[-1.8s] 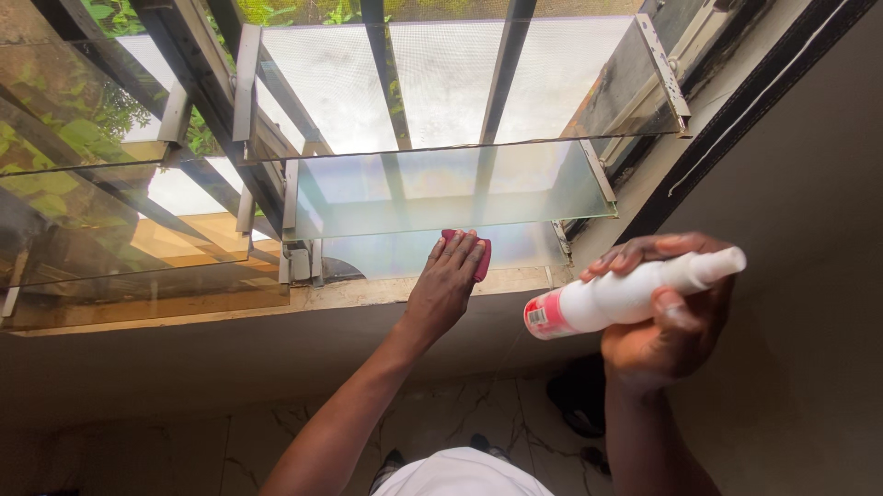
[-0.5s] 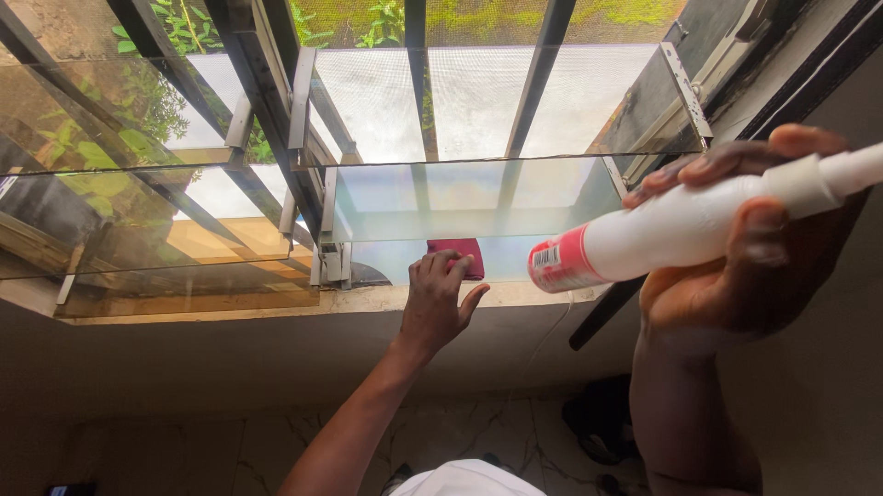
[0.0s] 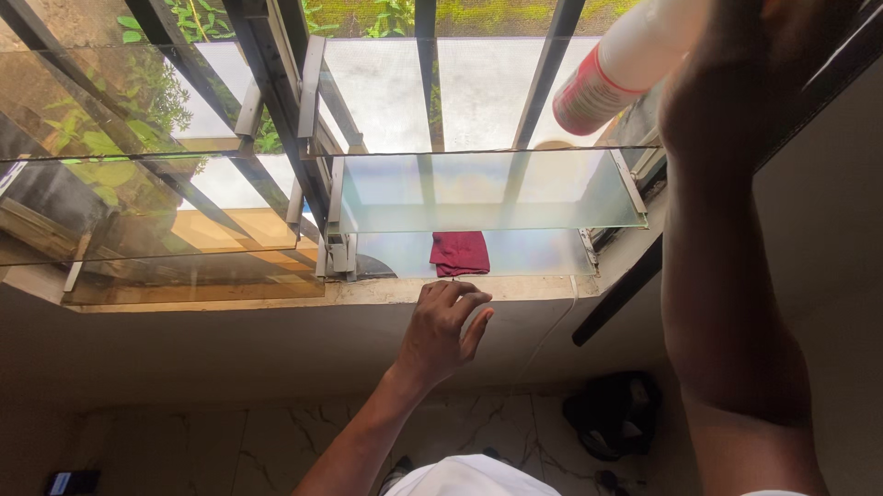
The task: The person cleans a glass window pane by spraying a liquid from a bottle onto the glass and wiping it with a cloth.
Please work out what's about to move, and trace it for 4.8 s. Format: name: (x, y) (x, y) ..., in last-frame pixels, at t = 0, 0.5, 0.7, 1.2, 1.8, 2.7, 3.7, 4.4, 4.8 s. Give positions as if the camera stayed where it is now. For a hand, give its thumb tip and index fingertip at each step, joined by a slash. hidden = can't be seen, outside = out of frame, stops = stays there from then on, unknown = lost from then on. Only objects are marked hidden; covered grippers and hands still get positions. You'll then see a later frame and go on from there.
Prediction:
white spray bottle with pink label: (628, 62) (539, 74) (555, 57) stops
left hand: (489, 313)/(487, 299) (491, 320)/(490, 308) (490, 321)/(488, 309) (438, 276)/(436, 267) (329, 229)/(321, 222) (351, 273)/(350, 258) (342, 278)/(350, 259) (346, 278)/(351, 260) (348, 285)/(346, 268)
right hand: (730, 18)/outside (548, 6)/outside (513, 75)/(597, 16) (491, 114)/(604, 24) (437, 184)/(428, 135) (419, 139)/(410, 113) (433, 141)/(407, 107) (423, 141)/(399, 109) (395, 233)/(382, 208)

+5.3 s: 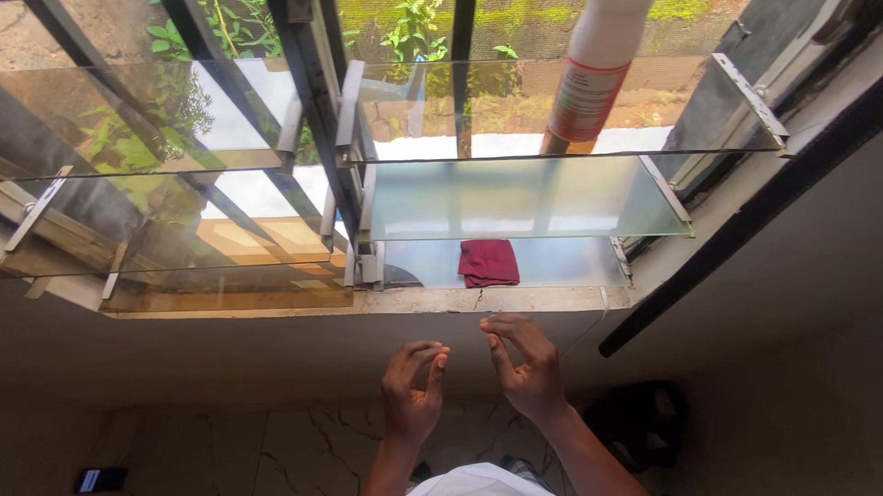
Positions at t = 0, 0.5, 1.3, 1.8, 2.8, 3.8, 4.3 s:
dark red cloth: (488, 262) (488, 262) (484, 257) (462, 261) (503, 266) (551, 244) (541, 250)
left hand: (443, 356)/(445, 349) (537, 254)/(533, 246) (455, 290)/(465, 288) (453, 287)/(467, 290) (451, 283)/(462, 279) (474, 285)/(478, 276) (475, 285)/(480, 278)
right hand: (490, 337)/(486, 327) (542, 352)/(536, 343) (495, 265)/(490, 251) (475, 271)/(465, 250) (515, 284)/(506, 259) (560, 246)/(559, 242) (559, 255)/(552, 248)

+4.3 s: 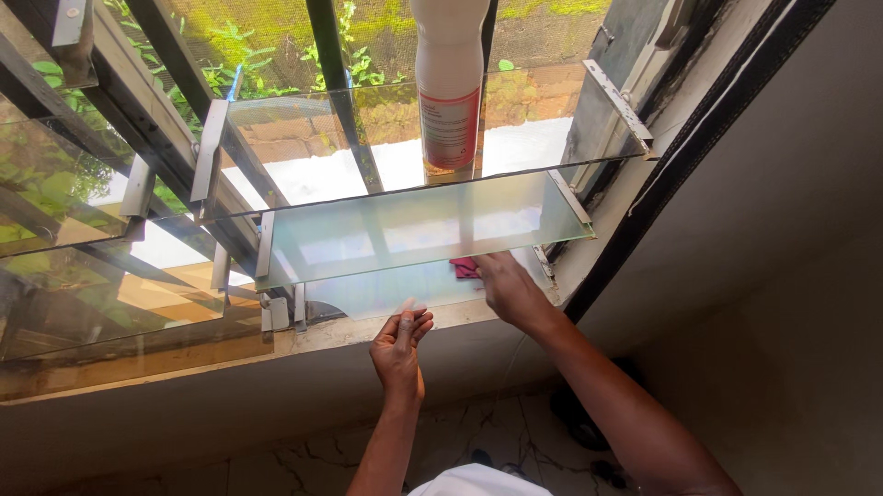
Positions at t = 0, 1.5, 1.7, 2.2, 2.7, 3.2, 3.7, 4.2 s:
dark red cloth: (468, 267) (414, 289) (448, 279) (504, 284) (491, 261) (462, 273) stops
left hand: (407, 312)/(414, 303) (406, 315)/(414, 311) (409, 314)/(418, 310) (445, 309)/(454, 305) (446, 308)/(456, 305) (455, 315)/(472, 322) (487, 180)/(324, 114) (513, 154)/(402, 70)
right hand: (484, 270)/(477, 264) (446, 290)/(424, 269) (472, 280)/(457, 260) (529, 298)/(509, 269) (505, 257)/(502, 249) (483, 267)/(466, 253) stops

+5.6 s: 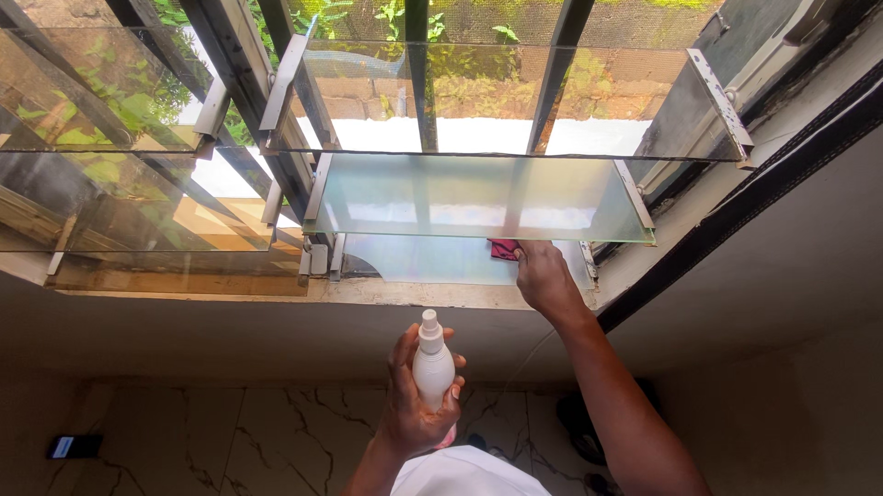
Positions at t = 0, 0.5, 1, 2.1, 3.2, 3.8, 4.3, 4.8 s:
white spray bottle with pink label: (433, 375) (409, 370) (359, 341) (363, 335) (364, 340) (390, 328) (388, 327) (398, 361)
dark red cloth: (505, 249) (506, 250) (506, 251) (504, 248) (472, 252) (525, 254) stops
left hand: (451, 387)/(419, 334) (409, 330)/(376, 287) (381, 285)/(356, 251) (379, 298)/(357, 255) (381, 303)/(365, 262) (411, 289)/(400, 249) (407, 286)/(393, 247) (399, 314)/(364, 263)
right hand: (519, 249)/(509, 235) (522, 248)/(511, 238) (520, 251)/(514, 240) (516, 257)/(513, 232) (500, 259)/(477, 235) (548, 263)/(535, 239) (547, 261)/(534, 235) (545, 261)/(534, 245)

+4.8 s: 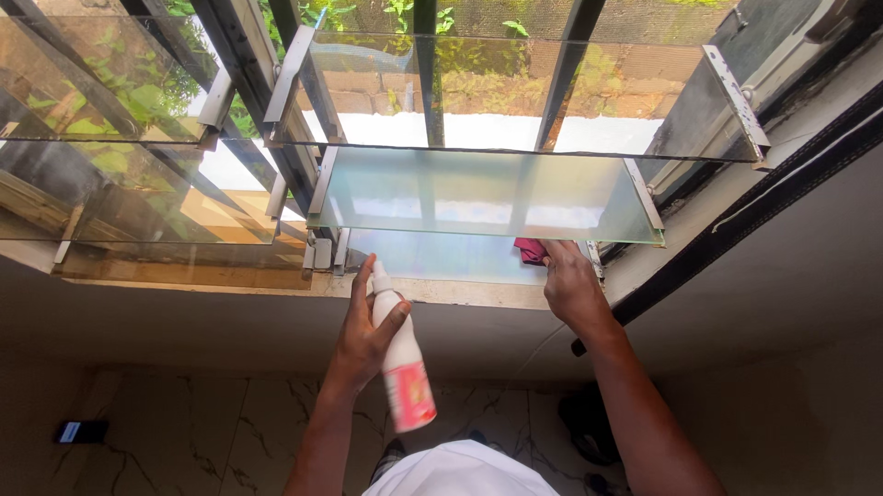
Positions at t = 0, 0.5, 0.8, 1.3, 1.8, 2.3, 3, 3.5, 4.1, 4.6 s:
white spray bottle with pink label: (400, 355) (392, 352) (382, 337) (379, 330) (376, 326) (374, 323) (375, 319) (381, 323) (386, 321) (406, 345)
left hand: (402, 309)/(368, 256) (391, 298)/(366, 264) (384, 287)/(355, 251) (391, 287)/(372, 253) (389, 283)/(370, 249) (386, 283)/(365, 250) (383, 284)/(360, 256) (386, 282)/(363, 256) (386, 279)/(362, 254) (403, 304)/(358, 262)

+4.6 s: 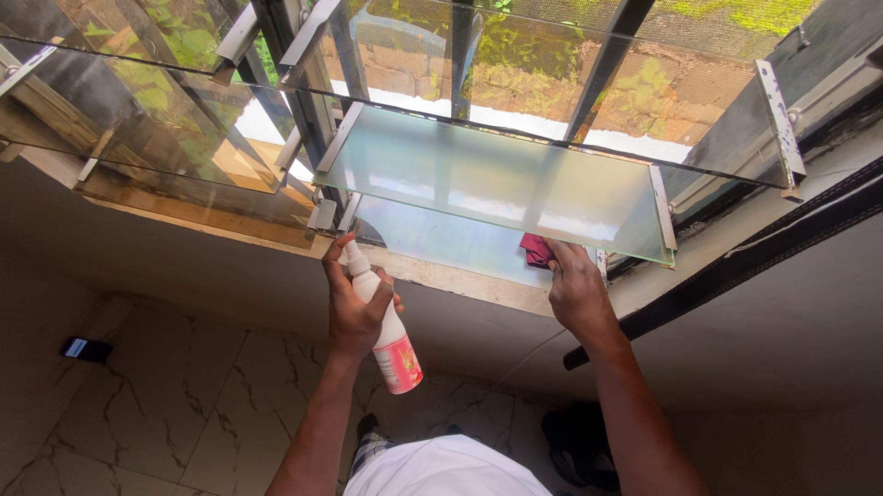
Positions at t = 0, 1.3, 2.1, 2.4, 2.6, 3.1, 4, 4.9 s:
white spray bottle with pink label: (385, 324) (360, 293) (358, 284) (359, 279) (359, 280) (357, 281) (369, 287) (438, 299)
dark red cloth: (538, 251) (534, 255) (533, 256) (535, 255) (534, 255) (504, 243) (538, 264) (552, 280)
left hand: (390, 282)/(354, 232) (380, 257)/(360, 216) (377, 249)/(360, 211) (377, 248)/(356, 209) (376, 248)/(355, 213) (371, 248)/(348, 213) (385, 250)/(367, 213) (462, 280)/(463, 231)
right hand: (556, 261)/(547, 238) (551, 265)/(546, 237) (551, 264)/(544, 244) (553, 264)/(545, 241) (552, 264)/(545, 243) (522, 251)/(512, 236) (557, 281)/(548, 254) (570, 304)/(561, 272)

